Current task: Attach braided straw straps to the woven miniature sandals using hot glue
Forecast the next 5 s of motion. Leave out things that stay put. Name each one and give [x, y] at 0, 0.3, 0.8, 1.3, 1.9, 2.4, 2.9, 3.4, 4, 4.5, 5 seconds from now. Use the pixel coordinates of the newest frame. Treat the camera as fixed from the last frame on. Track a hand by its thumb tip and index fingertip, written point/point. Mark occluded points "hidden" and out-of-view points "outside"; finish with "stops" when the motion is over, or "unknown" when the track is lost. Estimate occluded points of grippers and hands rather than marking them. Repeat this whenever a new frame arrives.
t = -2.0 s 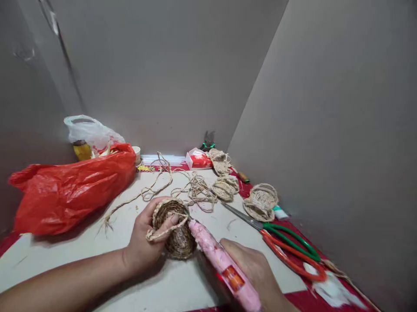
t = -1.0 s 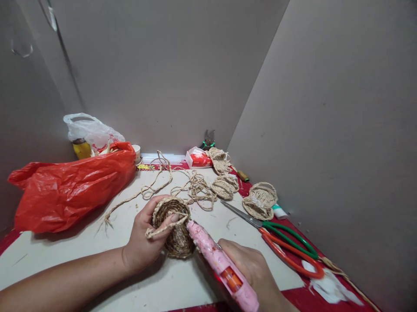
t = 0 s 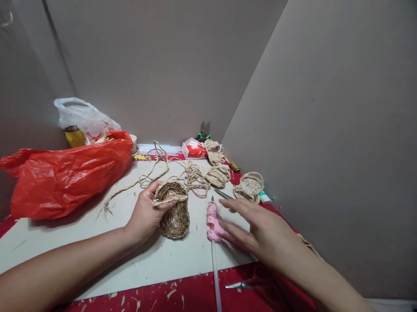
woven straw sandal with braided strap: [173, 211] [175, 213] [176, 215] [175, 218] [176, 222] [179, 218] [180, 221] [177, 217] [178, 219] stops
left hand: [181, 200]/[172, 191] [183, 206]/[175, 197] [184, 205]/[177, 199] [181, 208]/[174, 198] [185, 205]/[175, 198] [188, 204]/[182, 199] [188, 209]/[184, 207] [185, 204]/[181, 201] [189, 207]/[184, 211] [187, 206]/[183, 206] [190, 209]/[183, 210]
right hand: [224, 220]/[218, 207] [197, 211]/[189, 211] [199, 211]/[192, 213] [196, 209]/[191, 196] [186, 208]/[188, 207] [191, 208]/[190, 208] [190, 212]/[190, 214] [187, 207]/[186, 209] [186, 209]/[186, 221] [188, 208]/[192, 222] [187, 211]/[192, 227]

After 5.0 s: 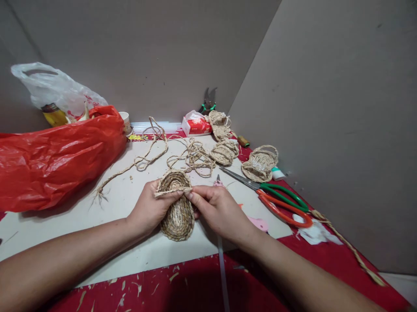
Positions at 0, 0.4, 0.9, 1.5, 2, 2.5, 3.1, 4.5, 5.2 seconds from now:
woven straw sandal with braided strap: [176, 206] [180, 204] [179, 194] [182, 203] [180, 217] [180, 224] [179, 231] [189, 203] [183, 198]
left hand: [189, 193]/[182, 194] [189, 188]/[187, 185] [184, 185]/[185, 181] [188, 196]/[185, 185] [192, 197]/[191, 198] [194, 212]/[194, 203] [195, 209]/[195, 211] [182, 188]/[184, 179] [178, 180]/[176, 179]
right hand: [187, 195]/[193, 212] [189, 188]/[194, 204] [195, 180]/[193, 177] [200, 183]/[192, 179] [193, 194]/[187, 194] [199, 202]/[194, 206] [194, 207]/[188, 208] [209, 174]/[198, 182] [189, 196]/[195, 159]

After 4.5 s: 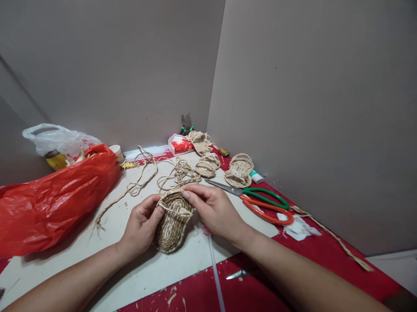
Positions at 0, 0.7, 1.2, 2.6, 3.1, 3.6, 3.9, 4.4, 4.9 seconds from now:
woven straw sandal with braided strap: [173, 220] [168, 216] [169, 218] [166, 218] [166, 220] [172, 229] [171, 230] [174, 237] [172, 221]
left hand: [166, 207]/[169, 199] [163, 201]/[162, 200] [164, 202]/[161, 200] [163, 202]/[161, 198] [165, 204]/[163, 200] [173, 213]/[170, 206] [175, 215]/[171, 205] [176, 217]/[177, 211] [168, 206]/[167, 202]
right hand: [184, 192]/[177, 200] [174, 214]/[173, 181] [174, 220]/[171, 189] [179, 206]/[173, 207] [177, 211]/[174, 210] [172, 212]/[167, 209] [176, 211]/[174, 215] [177, 214]/[174, 218] [197, 199]/[191, 189]

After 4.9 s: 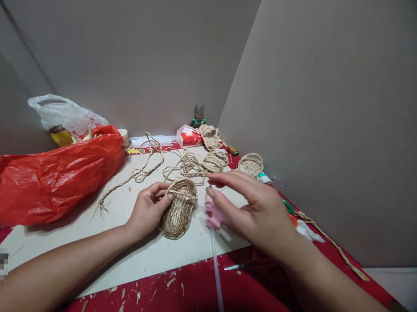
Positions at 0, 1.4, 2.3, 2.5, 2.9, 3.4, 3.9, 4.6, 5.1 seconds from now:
woven straw sandal with braided strap: [178, 210] [178, 211] [185, 213] [186, 214] [186, 213] [185, 213] stops
pink hot glue gun: [214, 211] [238, 192] [220, 215] [220, 214] [223, 216] [222, 218] [222, 223] [218, 218] [234, 194]
left hand: [175, 195]/[174, 190] [172, 198]/[174, 194] [174, 204]/[183, 203] [174, 204]/[182, 204] [173, 204]/[182, 203] [172, 203]/[181, 202] [172, 202]/[180, 201] [173, 202]/[181, 202] [172, 200]/[178, 200]
right hand: [212, 191]/[206, 180] [226, 202]/[226, 213] [209, 219]/[224, 227] [209, 218]/[226, 227] [212, 220]/[229, 229] [211, 222]/[227, 230] [216, 228]/[229, 233] [209, 222]/[225, 230] [234, 200]/[240, 204]

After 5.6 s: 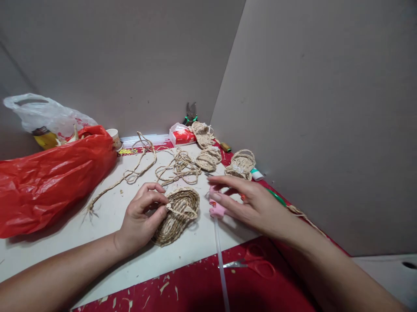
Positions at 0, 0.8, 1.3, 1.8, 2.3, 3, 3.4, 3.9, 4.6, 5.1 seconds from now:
woven straw sandal with braided strap: [177, 217] [180, 225] [180, 226] [180, 227] [183, 233] [182, 216] [181, 217] [182, 215] [180, 221] [182, 216]
left hand: [164, 205]/[168, 206] [176, 208]/[171, 200] [178, 211]/[175, 198] [180, 210]/[177, 214] [178, 213]/[178, 205] [170, 202]/[168, 193] [172, 205]/[170, 214] [176, 206]/[175, 207] [173, 204]/[171, 213] [177, 206]/[179, 209]
right hand: [214, 194]/[206, 182] [194, 205]/[187, 211] [195, 204]/[185, 206] [195, 203]/[186, 207] [194, 205]/[187, 208] [186, 209]/[179, 194] [186, 209]/[180, 203] [186, 208]/[182, 202] [182, 216]/[185, 219] [184, 211]/[182, 210]

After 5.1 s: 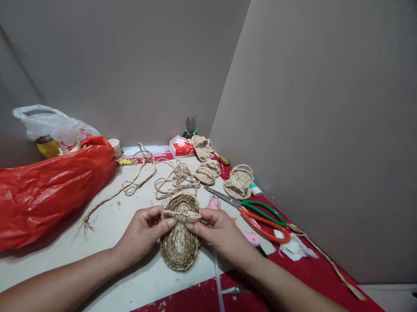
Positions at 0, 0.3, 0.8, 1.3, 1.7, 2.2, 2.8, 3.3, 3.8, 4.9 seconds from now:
woven straw sandal with braided strap: [180, 232] [181, 232] [183, 228] [194, 211] [188, 223] [185, 227] stops
left hand: [176, 222]/[178, 224] [176, 222]/[180, 221] [180, 226]/[183, 222] [169, 209]/[171, 213] [161, 202]/[153, 223] [168, 211]/[168, 214] [162, 201]/[154, 221] [169, 209]/[166, 217] [161, 200]/[151, 224] [182, 231]/[186, 217]
right hand: [183, 228]/[181, 226] [184, 227]/[181, 227] [186, 223]/[185, 223] [200, 204]/[196, 204] [192, 216]/[190, 218] [193, 219]/[190, 221] [192, 221]/[190, 223] [192, 220]/[187, 220] [193, 219]/[188, 220] [189, 223]/[184, 221]

